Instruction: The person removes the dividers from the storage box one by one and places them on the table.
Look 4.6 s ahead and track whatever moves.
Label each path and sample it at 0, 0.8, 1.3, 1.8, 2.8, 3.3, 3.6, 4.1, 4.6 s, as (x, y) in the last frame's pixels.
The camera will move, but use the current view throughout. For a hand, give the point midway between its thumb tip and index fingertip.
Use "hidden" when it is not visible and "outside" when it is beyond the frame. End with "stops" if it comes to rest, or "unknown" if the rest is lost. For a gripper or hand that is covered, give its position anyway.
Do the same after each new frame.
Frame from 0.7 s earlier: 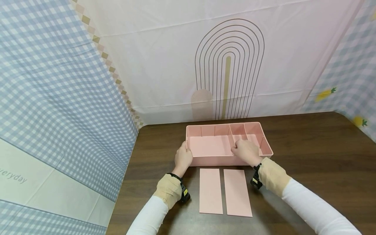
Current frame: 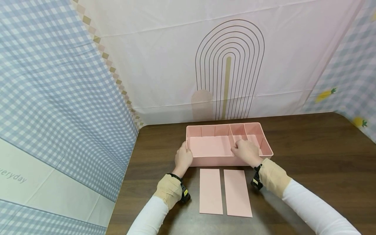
right hand: (238, 150) (237, 149) (237, 149) (237, 148) (238, 145) (240, 145) (240, 143) (239, 142) (238, 140)

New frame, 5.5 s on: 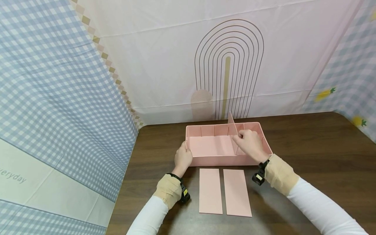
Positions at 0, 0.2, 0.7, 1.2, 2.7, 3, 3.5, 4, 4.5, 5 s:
pink plastic divider panel: (233, 133) (233, 133) (233, 132) (231, 133) (231, 140) (232, 142) (235, 146) (239, 151) (244, 156) (247, 158)
right hand: (241, 138) (242, 138) (243, 139) (243, 141) (246, 150) (247, 152) (249, 157) (254, 163) (261, 167) (264, 170)

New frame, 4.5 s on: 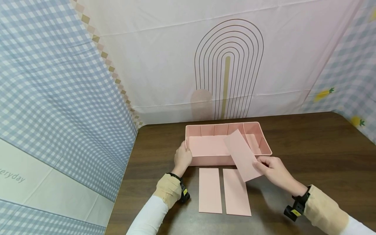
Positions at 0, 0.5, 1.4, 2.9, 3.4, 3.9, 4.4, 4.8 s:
pink plastic divider panel: (243, 155) (246, 158) (252, 163) (259, 172) (261, 175) (261, 178) (262, 180) (262, 184)
right hand: (260, 166) (263, 170) (268, 175) (278, 184) (279, 187) (279, 189) (279, 191) (279, 194)

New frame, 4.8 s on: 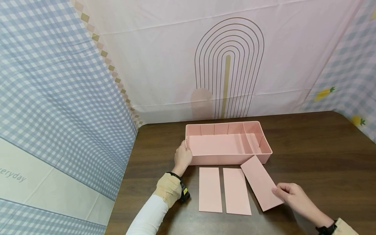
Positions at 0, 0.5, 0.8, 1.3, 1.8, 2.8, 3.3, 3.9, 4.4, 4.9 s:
right hand: (279, 193) (279, 194) (280, 195) (280, 197) (279, 200) (279, 202) (279, 204) stops

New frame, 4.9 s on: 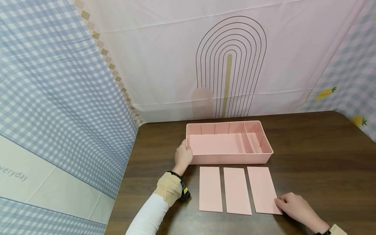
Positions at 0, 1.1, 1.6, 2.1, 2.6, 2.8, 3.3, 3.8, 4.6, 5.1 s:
right hand: (282, 205) (282, 202) (281, 194) (280, 192) (278, 186) (277, 184) (275, 178) (271, 172) (270, 164) (269, 161)

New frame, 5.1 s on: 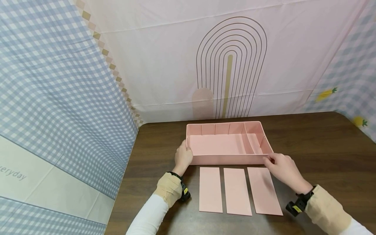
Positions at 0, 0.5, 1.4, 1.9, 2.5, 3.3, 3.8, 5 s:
right hand: (270, 162) (269, 158) (264, 152) (264, 151) (262, 151) (258, 150) stops

